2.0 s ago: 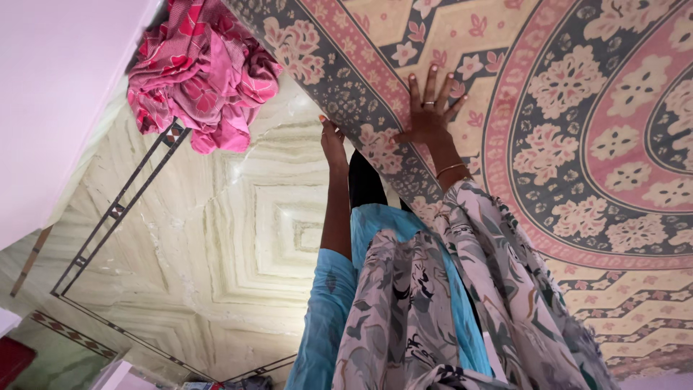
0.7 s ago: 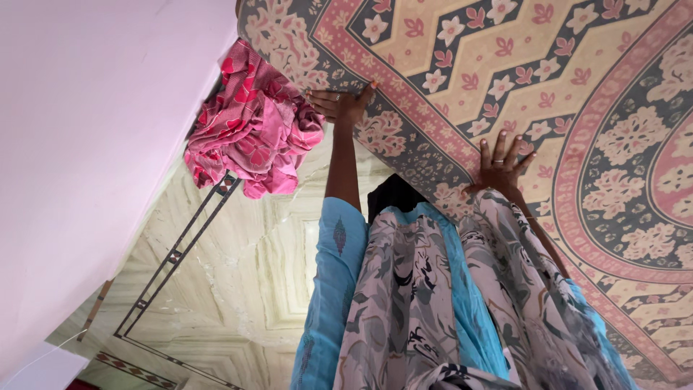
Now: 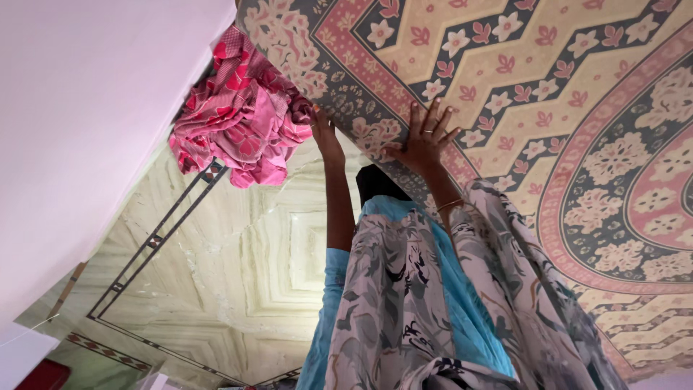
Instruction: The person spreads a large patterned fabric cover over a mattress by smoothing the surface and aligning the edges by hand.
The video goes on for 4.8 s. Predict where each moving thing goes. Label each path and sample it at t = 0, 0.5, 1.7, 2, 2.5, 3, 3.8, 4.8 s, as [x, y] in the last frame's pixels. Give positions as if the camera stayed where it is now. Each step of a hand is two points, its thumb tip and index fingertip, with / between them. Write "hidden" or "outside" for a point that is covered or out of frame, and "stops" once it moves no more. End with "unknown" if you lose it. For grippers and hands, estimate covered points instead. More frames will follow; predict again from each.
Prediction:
patterned fabric mattress cover: [563, 135] [566, 138] [522, 120] [499, 114] [474, 112] [461, 112] [476, 125] [477, 137]
left hand: [322, 111]/[315, 103] [313, 97]/[328, 95] [250, 40]/[250, 32] [247, 16]/[266, 41] [249, 7]/[272, 40] [255, 9]/[259, 12] [346, 56]/[317, 20] [431, 186]/[435, 157]
right hand: [386, 154]/[418, 106] [395, 152]/[418, 111] [385, 157]/[423, 109] [389, 159]/[423, 112] [331, 83]/[365, 50] [271, 61]/outside [363, 89]/[415, 74] [459, 232]/[492, 230]

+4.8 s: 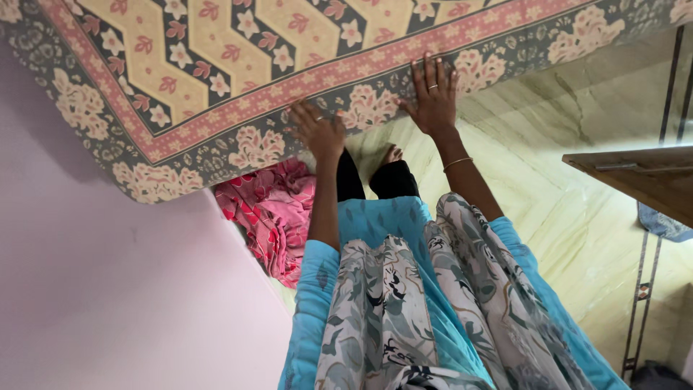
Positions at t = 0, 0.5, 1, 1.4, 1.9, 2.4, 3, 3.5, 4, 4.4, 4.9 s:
patterned fabric mattress cover: [281, 54] [314, 7] outside outside outside outside outside outside outside outside outside
left hand: [338, 113]/[299, 101] [383, 111]/[333, 87] [384, 114]/[332, 88] [392, 111]/[339, 83] outside outside outside outside outside outside outside
right hand: [395, 102]/[413, 62] [445, 83]/[475, 44] [442, 88]/[470, 49] [527, 32]/[567, 9] [569, 1]/outside outside outside outside outside outside outside

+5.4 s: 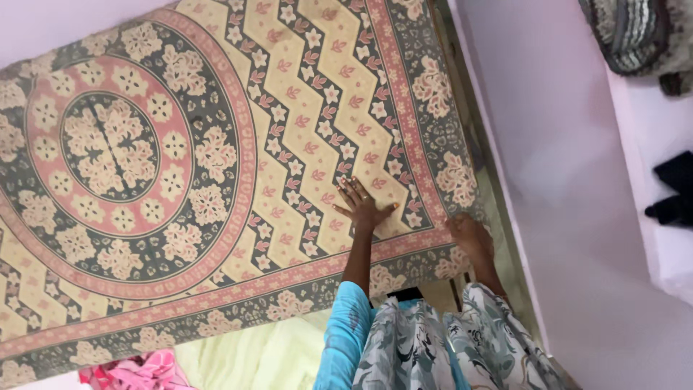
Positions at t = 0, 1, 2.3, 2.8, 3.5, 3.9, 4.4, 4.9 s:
patterned fabric mattress cover: [173, 163] [178, 142] [173, 133] [183, 134] [183, 134] [190, 139] [198, 146] [186, 159]
left hand: [396, 208]/[351, 180] [369, 133]/[331, 87] [355, 108]/[332, 92] [356, 106]/[333, 91] [369, 131]/[332, 94] [369, 129]/[330, 92] [371, 128]/[328, 83] [386, 180]/[367, 163]
right hand: [440, 224]/[459, 215] [349, 88]/[340, 67] [295, 9]/outside outside outside [331, 44]/[335, 15] [427, 70]/[454, 61] [457, 158]/[483, 159]

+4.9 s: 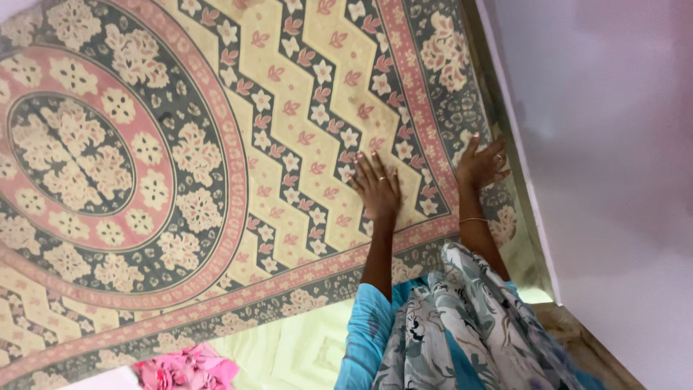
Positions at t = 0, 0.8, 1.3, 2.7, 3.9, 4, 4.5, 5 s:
patterned fabric mattress cover: [162, 163] [180, 189] [274, 162] stops
left hand: [394, 169]/[371, 151] [350, 229]/[335, 226] [340, 225]/[312, 224] [314, 261]/[287, 261] [209, 359]/[198, 363] [202, 353]/[188, 354] [186, 361]/[183, 352] [197, 321]/[173, 334]
right hand: [475, 134]/[505, 133] [346, 206]/[340, 188] [479, 160]/[513, 143] [499, 161]/[529, 149] [237, 301]/[229, 284] [260, 242]/[264, 223] [172, 370]/[155, 360] [167, 267]/[167, 241]

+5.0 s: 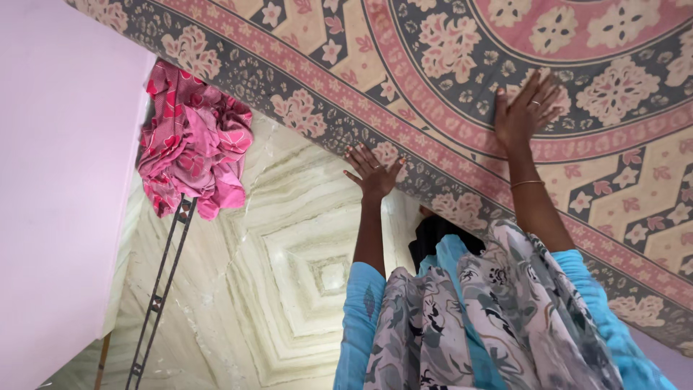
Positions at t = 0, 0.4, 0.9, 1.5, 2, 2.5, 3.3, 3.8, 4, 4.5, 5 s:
left hand: [402, 161]/[359, 146] [395, 176]/[367, 155] [323, 124]/[298, 105] [304, 134]/[278, 138] [231, 110]/[197, 104] [219, 96]/[188, 70] [193, 18]/[166, 4] outside [198, 11]/[177, 3] [199, 6]/outside [197, 1]/outside
right hand: [493, 93]/[536, 72] [292, 160]/[282, 148] outside [340, 32]/[354, 12] [209, 58]/[206, 20] outside outside outside outside outside outside

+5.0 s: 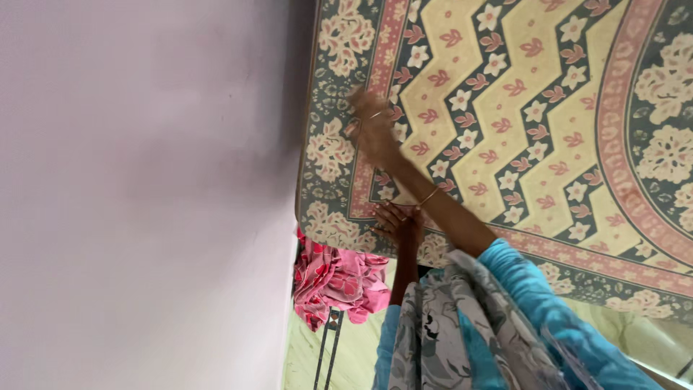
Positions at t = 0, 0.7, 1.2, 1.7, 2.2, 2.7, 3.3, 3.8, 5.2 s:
left hand: [415, 205]/[380, 202] [416, 206]/[380, 202] [418, 206]/[380, 198] [433, 207]/[391, 202] [576, 248]/[569, 221] [575, 292]/[582, 267] [498, 278]/[477, 259] [448, 295]/[435, 273] [361, 262]/[363, 263]
right hand: [354, 123]/[353, 107] [330, 173]/[325, 144] [629, 195]/[665, 209] [503, 238]/[522, 214] outside [684, 343]/outside [537, 298]/[565, 275] [556, 294]/[619, 282] [386, 243]/[400, 221]

